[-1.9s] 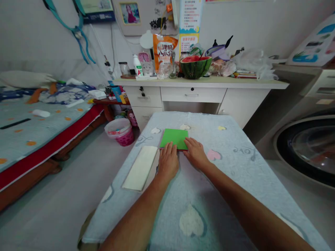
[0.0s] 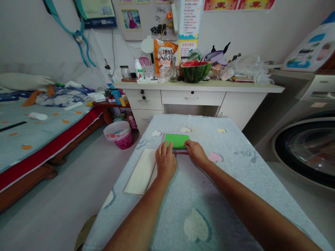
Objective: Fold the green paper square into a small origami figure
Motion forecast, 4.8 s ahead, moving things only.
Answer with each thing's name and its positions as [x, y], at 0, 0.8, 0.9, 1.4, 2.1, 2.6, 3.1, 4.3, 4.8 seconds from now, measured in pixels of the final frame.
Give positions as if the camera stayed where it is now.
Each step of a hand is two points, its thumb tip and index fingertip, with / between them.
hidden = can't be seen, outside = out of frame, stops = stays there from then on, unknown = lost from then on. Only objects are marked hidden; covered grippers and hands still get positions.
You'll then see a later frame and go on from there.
green paper square: [177, 141] [188, 155] [194, 158] [196, 165] [201, 167] [202, 166] [199, 169] [202, 180] [203, 176]
left hand: [172, 155]/[172, 144] [181, 164]/[186, 163] [186, 169]/[191, 169] [192, 178]/[194, 178] [192, 165]/[188, 158] [192, 164]/[190, 159] [191, 162]/[184, 152] [195, 203]/[194, 188] [186, 187]/[186, 191]
right hand: [186, 145]/[184, 146] [206, 163]/[201, 161] [212, 170]/[203, 163] [213, 178]/[206, 174] [214, 167]/[211, 168] [219, 165]/[212, 159] [216, 168]/[219, 152] [220, 190]/[206, 182] [218, 189]/[213, 189]

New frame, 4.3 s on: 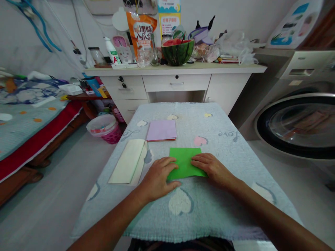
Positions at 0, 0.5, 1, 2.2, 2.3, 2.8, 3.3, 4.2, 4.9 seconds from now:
left hand: [179, 183]/[178, 171] [171, 171]/[171, 175] [171, 174]/[172, 173] [171, 160]/[168, 151] [171, 160]/[168, 152] [171, 160]/[169, 158] [177, 166]/[172, 166] [177, 169]/[178, 163] [177, 170]/[178, 163]
right hand: [203, 170]/[190, 164] [200, 168]/[196, 169] [200, 170]/[197, 171] [199, 157]/[201, 152] stops

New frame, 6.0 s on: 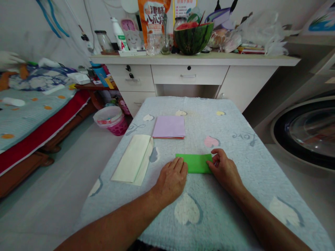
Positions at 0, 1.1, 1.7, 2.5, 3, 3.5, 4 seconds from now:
left hand: [185, 171]/[186, 165] [188, 177]/[189, 166] [188, 179]/[190, 166] [173, 192]/[179, 176] [172, 191]/[179, 176] [177, 183]/[181, 173] [186, 175]/[186, 163]
right hand: [210, 162]/[211, 154] [209, 163]/[203, 157] [201, 174]/[192, 165] [198, 181]/[183, 170] [229, 186]/[211, 174] [222, 179]/[214, 178] [198, 171]/[195, 165]

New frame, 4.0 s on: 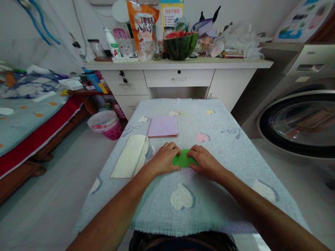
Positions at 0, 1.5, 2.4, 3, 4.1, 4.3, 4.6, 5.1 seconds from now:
green paper square: [184, 158] [186, 151] [187, 156] stops
left hand: [180, 168]/[180, 158] [173, 154]/[176, 150] [181, 163]/[180, 165] [178, 171]/[186, 168] [177, 162]/[177, 156] [176, 162]/[176, 152] [173, 159]/[174, 155] [173, 157]/[177, 154]
right hand: [191, 164]/[188, 158] [206, 155]/[202, 153] [194, 160]/[189, 158] [195, 178]/[188, 166] [197, 157]/[197, 151] [197, 157]/[198, 146] [199, 156]/[201, 145] [200, 155]/[202, 151]

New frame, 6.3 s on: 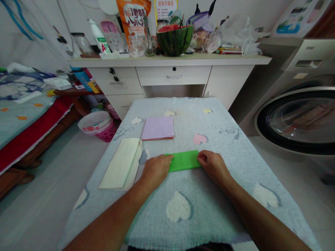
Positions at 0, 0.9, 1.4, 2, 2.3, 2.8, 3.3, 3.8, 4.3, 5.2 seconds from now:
right hand: [200, 159]/[198, 160] [200, 158]/[198, 160] [200, 158]/[198, 160] [200, 158]/[198, 160] [200, 159]/[195, 157] [195, 161]/[187, 157] [187, 165]/[187, 158] [188, 165]/[184, 157] stops

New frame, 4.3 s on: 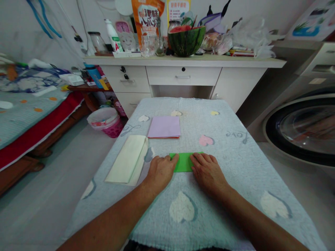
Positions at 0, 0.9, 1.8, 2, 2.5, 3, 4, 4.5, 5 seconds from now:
left hand: [171, 163]/[176, 156] [172, 163]/[176, 156] [172, 163]/[177, 156] [172, 163]/[176, 156] [171, 163]/[176, 157] [171, 163]/[176, 157] [176, 167]/[179, 164] [182, 187]/[182, 172] [175, 186]/[175, 174]
right hand: [193, 166]/[190, 158] [192, 167]/[188, 158] [192, 169]/[185, 161] [188, 174]/[184, 162] [188, 174]/[184, 162] [187, 176]/[184, 163] [187, 175]/[183, 162] [186, 180]/[180, 165] [185, 193]/[178, 171]

